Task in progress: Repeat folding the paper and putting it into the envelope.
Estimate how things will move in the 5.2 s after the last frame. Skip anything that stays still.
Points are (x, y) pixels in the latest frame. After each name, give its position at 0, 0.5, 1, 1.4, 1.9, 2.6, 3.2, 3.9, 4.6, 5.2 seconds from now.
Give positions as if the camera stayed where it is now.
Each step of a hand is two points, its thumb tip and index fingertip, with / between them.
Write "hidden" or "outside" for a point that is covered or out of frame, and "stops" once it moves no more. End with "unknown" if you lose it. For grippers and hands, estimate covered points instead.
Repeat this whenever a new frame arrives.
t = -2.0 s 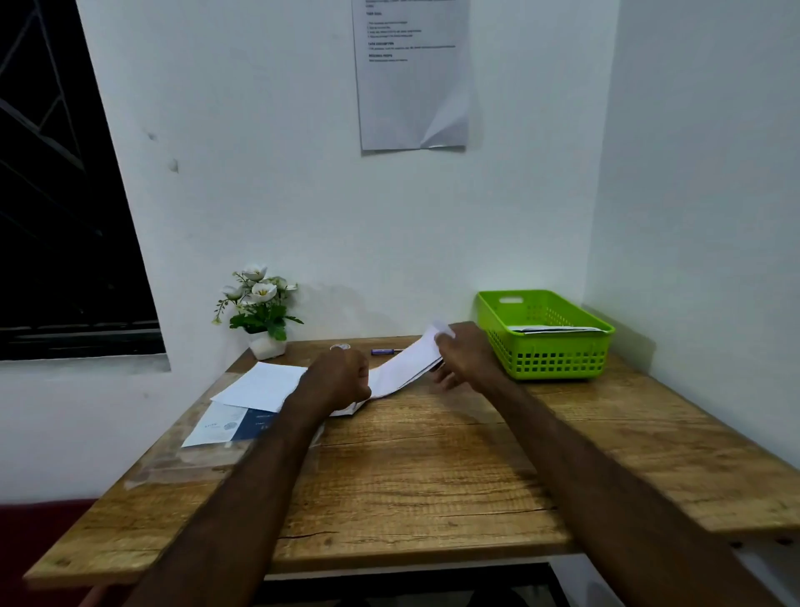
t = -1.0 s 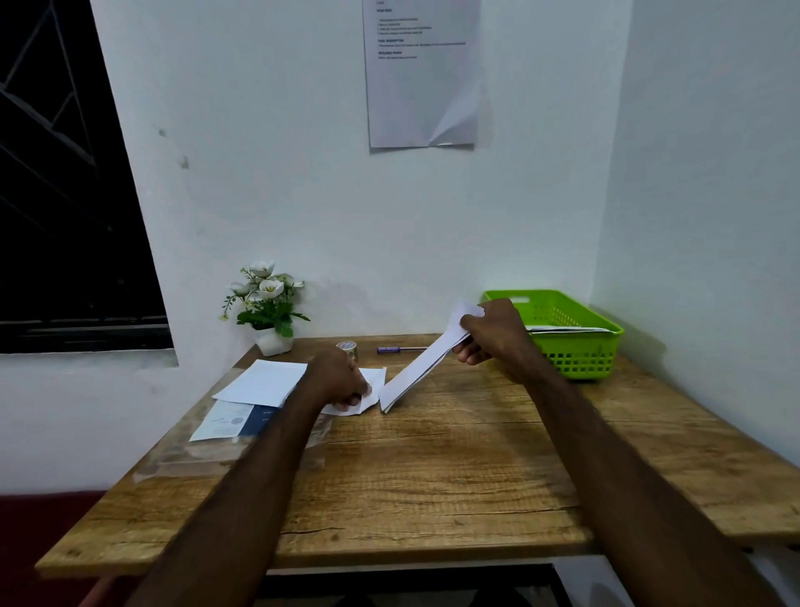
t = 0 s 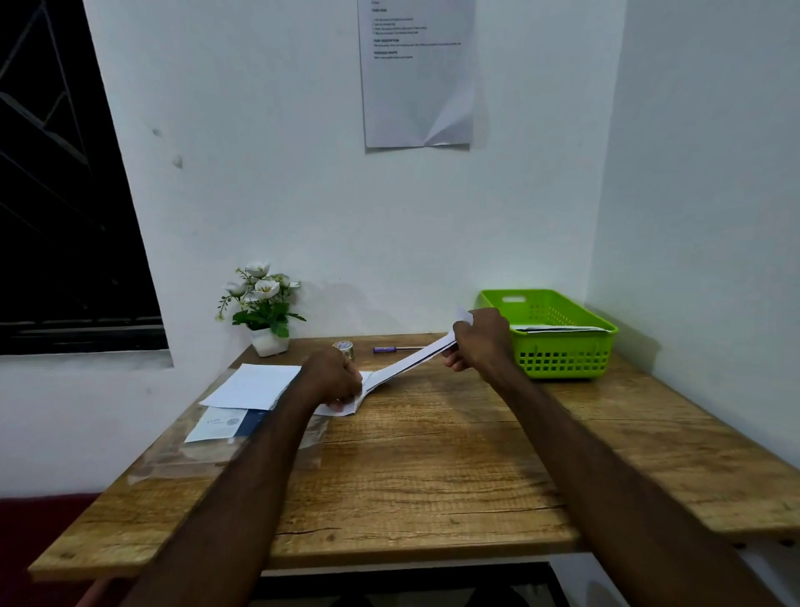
folded white paper: (414, 359) (405, 357) (400, 360) (400, 359) (398, 367) hidden hidden hidden hidden hidden
white envelope: (280, 389) (278, 388) (278, 379) (288, 373) (301, 371) (320, 373) (321, 384) (317, 384) (311, 377) (313, 374)
left hand: (356, 395)/(357, 391) (356, 387)/(361, 379) (355, 366)/(354, 357) (363, 366)/(363, 355) (372, 365)/(373, 353) (408, 369)/(393, 358) (397, 391)/(398, 396) (401, 396)/(403, 389) (395, 403)/(402, 399) (395, 403)/(402, 399)
right hand: (463, 325)/(453, 339) (449, 330)/(438, 340) (434, 347)/(433, 353) (425, 353)/(428, 352) (410, 362)/(413, 366) (398, 370)/(395, 373) (427, 394)/(420, 392) (397, 390)/(420, 389) (409, 373)/(436, 372) (419, 372)/(429, 374)

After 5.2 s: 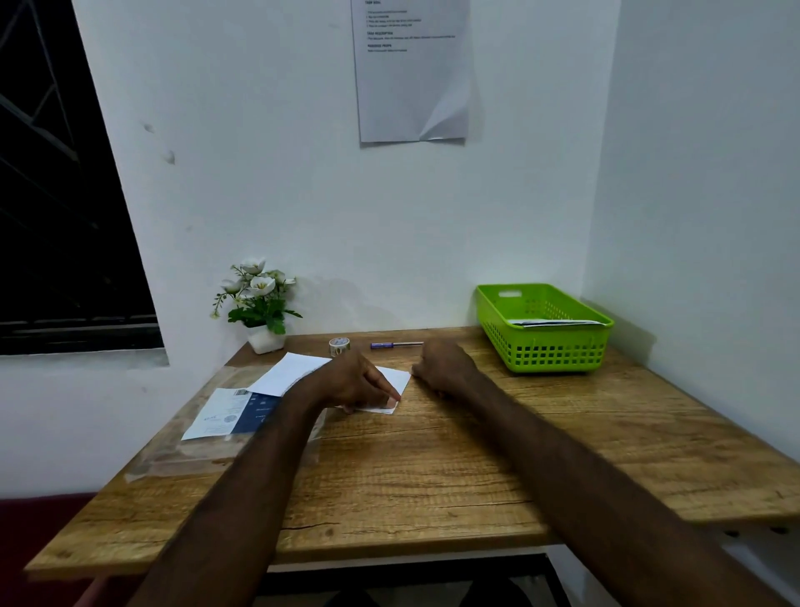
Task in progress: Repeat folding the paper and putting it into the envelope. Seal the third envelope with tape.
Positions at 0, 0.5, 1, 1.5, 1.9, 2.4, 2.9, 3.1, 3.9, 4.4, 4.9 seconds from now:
white envelope: (310, 370) (308, 370) (340, 393) (317, 381) (322, 375) (314, 356) (328, 335) (362, 360) (395, 424) stops
small patterned tape roll: (339, 345) (339, 345) (339, 345) (339, 345) (339, 345) (339, 345) (339, 345) (339, 345) (339, 345) (341, 346) (375, 330)
left hand: (392, 398)/(399, 394) (390, 399)/(398, 397) (386, 367)/(387, 368) (406, 370)/(397, 372) (409, 361)/(405, 363) (402, 307)/(404, 314) (373, 251)/(375, 256) (373, 263)/(367, 274) (344, 353)/(334, 349) (334, 348)/(337, 338) (372, 333)/(368, 333)
right hand: (417, 367)/(426, 368) (421, 360)/(425, 362) (395, 386)/(421, 388) (398, 384)/(421, 389) (402, 380)/(421, 385) (399, 336)/(402, 352) (409, 311)/(405, 321) (430, 293)/(427, 299) (423, 370)/(420, 372) stops

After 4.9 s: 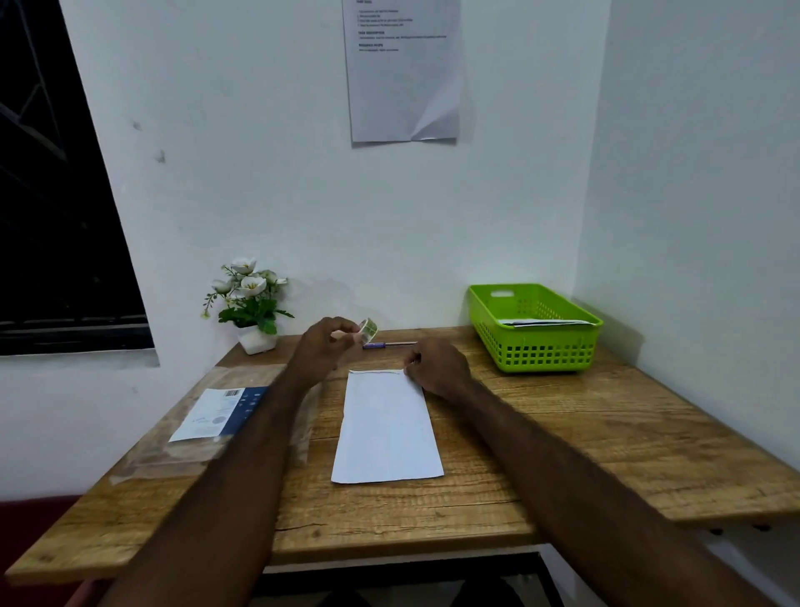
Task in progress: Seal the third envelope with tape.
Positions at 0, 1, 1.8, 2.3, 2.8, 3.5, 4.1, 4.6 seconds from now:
small patterned tape roll: (366, 330) (394, 332) (387, 329) (390, 328) (391, 330) (342, 347) hidden hidden
small green piece of tape: hidden hidden hidden hidden (401, 322) (406, 330) (408, 340) (414, 350)
left hand: (364, 333)/(360, 333) (385, 331)/(387, 331) (384, 325)/(383, 330) (384, 325)/(383, 329) (386, 327)/(384, 330) (337, 343)/(340, 337) (366, 363)/(366, 363) (380, 373)/(364, 372)
right hand: (416, 365)/(407, 368) (410, 320)/(407, 322) (401, 323)/(399, 321) (406, 320)/(403, 325) (415, 320)/(410, 324) (417, 330)/(413, 333) (420, 337)/(415, 343) (417, 355)/(418, 357)

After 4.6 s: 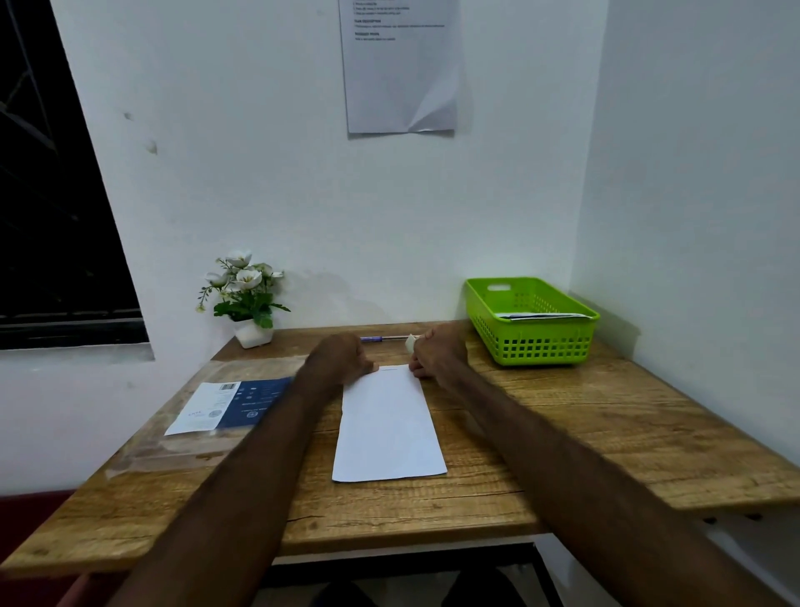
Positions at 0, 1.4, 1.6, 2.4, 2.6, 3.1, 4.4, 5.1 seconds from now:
white envelope: (386, 422) (385, 400) stops
small green piece of tape: (411, 343) (389, 326) stops
left hand: (376, 367)/(361, 365) (377, 325)/(379, 330) (376, 321)/(376, 329) (373, 318)/(374, 322) (374, 318)/(375, 323) stops
right hand: (414, 348)/(415, 350) (401, 325)/(398, 328) (400, 323)/(397, 325) (400, 325)/(395, 327) (399, 325)/(395, 327) (398, 326)/(393, 329) stops

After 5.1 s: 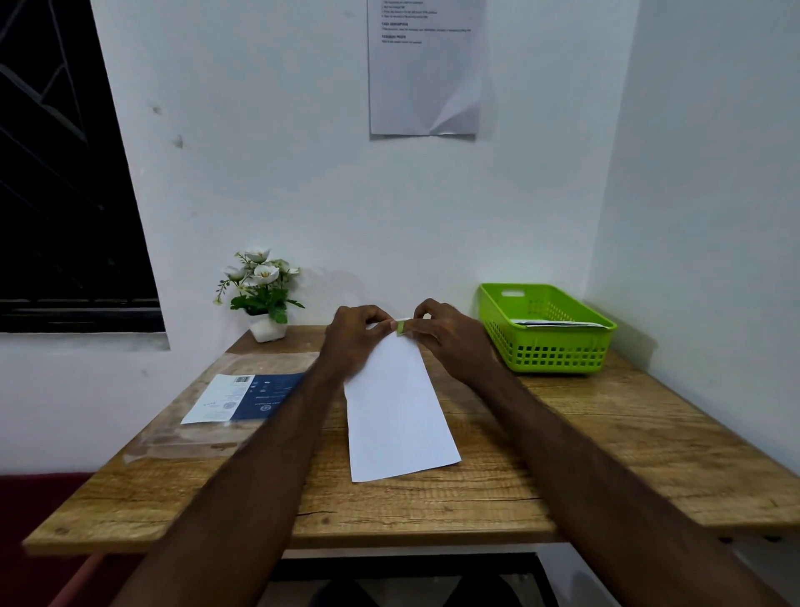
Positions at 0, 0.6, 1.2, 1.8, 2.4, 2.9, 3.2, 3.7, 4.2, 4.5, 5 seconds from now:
white envelope: (398, 402) (397, 402) (397, 402) (398, 402) (395, 393) (398, 388) (398, 384) stops
small green piece of tape: (401, 327) (401, 330) (401, 330) (405, 331) hidden hidden hidden (421, 309) (424, 317) (423, 310) (424, 321)
left hand: (393, 321)/(392, 328) (392, 324)/(390, 331) (392, 323)/(390, 332) (397, 321)/(399, 328) (375, 308)/(365, 323) (384, 311)/(384, 322) (381, 306)/(382, 319) (379, 304)/(378, 320) (383, 305)/(382, 321) stops
right hand: (412, 329)/(403, 327) (408, 334)/(406, 337) (408, 334)/(406, 337) (403, 321)/(399, 338) (410, 320)/(431, 338) (418, 312)/(420, 331) (416, 309)/(414, 329) (414, 313)/(408, 329) (423, 307)/(417, 318) (415, 314)/(412, 331) (423, 307)/(419, 329)

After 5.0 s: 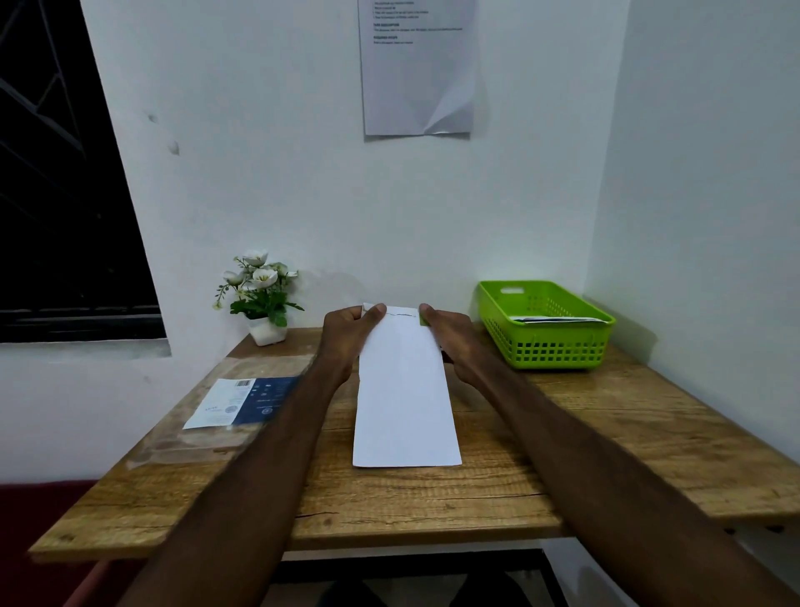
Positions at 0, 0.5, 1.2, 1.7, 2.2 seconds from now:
white envelope: (404, 384) (400, 382) (400, 382) (403, 379) (437, 335)
small green piece of tape: (422, 320) (417, 310) (419, 310) (416, 308) (440, 257)
left hand: (383, 306)/(381, 325) (376, 304)/(374, 323) (377, 304)/(375, 321) (365, 299)/(371, 316) (350, 292)/(379, 313)
right hand: (422, 306)/(418, 329) (415, 314)/(410, 329) (415, 314)/(409, 329) (418, 376)/(408, 375) (459, 325)/(462, 334)

